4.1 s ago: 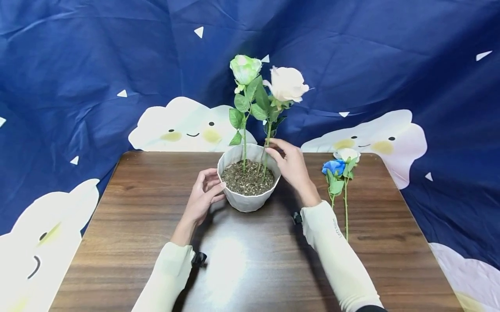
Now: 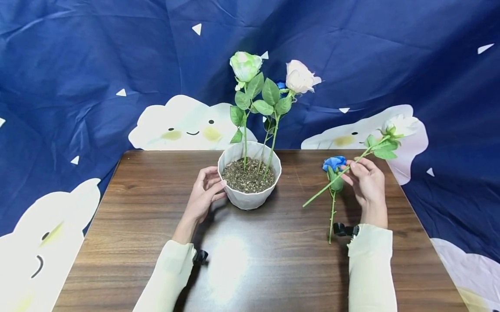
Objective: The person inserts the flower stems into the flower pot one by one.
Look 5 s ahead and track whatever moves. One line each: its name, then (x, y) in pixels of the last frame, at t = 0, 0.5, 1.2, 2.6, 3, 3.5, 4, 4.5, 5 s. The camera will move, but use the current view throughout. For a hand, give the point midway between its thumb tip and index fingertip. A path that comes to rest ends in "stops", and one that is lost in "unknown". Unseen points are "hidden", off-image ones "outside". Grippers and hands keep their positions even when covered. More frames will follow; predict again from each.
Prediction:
white artificial rose: (370, 150) (369, 139) (366, 117) (309, 102) (289, 104) (272, 103) (257, 106) (253, 110) (252, 107)
right hand: (357, 161) (358, 149) (349, 133) (293, 124) (280, 129) (267, 131) (258, 136) stops

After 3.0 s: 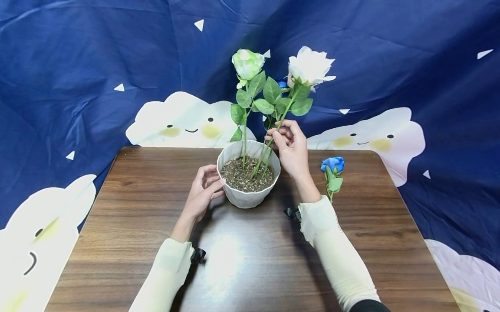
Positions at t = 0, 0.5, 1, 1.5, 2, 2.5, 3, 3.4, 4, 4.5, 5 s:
white artificial rose: (291, 103) (273, 102) (258, 104) (254, 108) (253, 106) (263, 103) stops
right hand: (280, 128) (267, 130) (259, 135) (255, 138) (255, 134) (278, 128) (307, 135) (319, 142) (339, 156) (348, 171) (345, 186)

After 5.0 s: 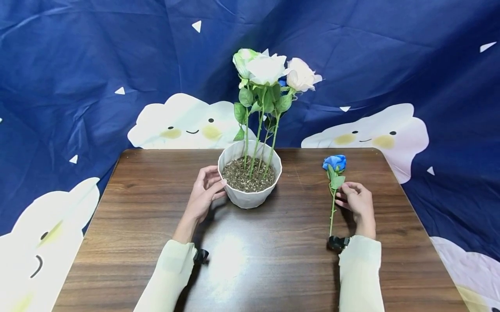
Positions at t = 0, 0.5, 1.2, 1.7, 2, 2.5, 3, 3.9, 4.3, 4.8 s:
blue artificial rose: (334, 185) (335, 186) (342, 180) (355, 164) (358, 156) (355, 148) (354, 140) (338, 121) (319, 122) (298, 125)
right hand: (347, 184) (337, 192) (339, 187) (344, 172) (346, 166) (344, 158) (343, 148) (328, 133) (311, 135) (294, 140)

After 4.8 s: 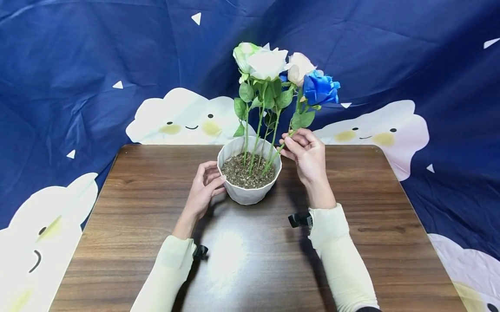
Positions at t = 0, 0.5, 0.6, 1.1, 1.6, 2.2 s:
blue artificial rose: (301, 120) (283, 127) (280, 128) (265, 130) (260, 133) (254, 139)
right hand: (294, 137) (281, 144) (278, 144) (268, 147) (265, 149) (262, 152)

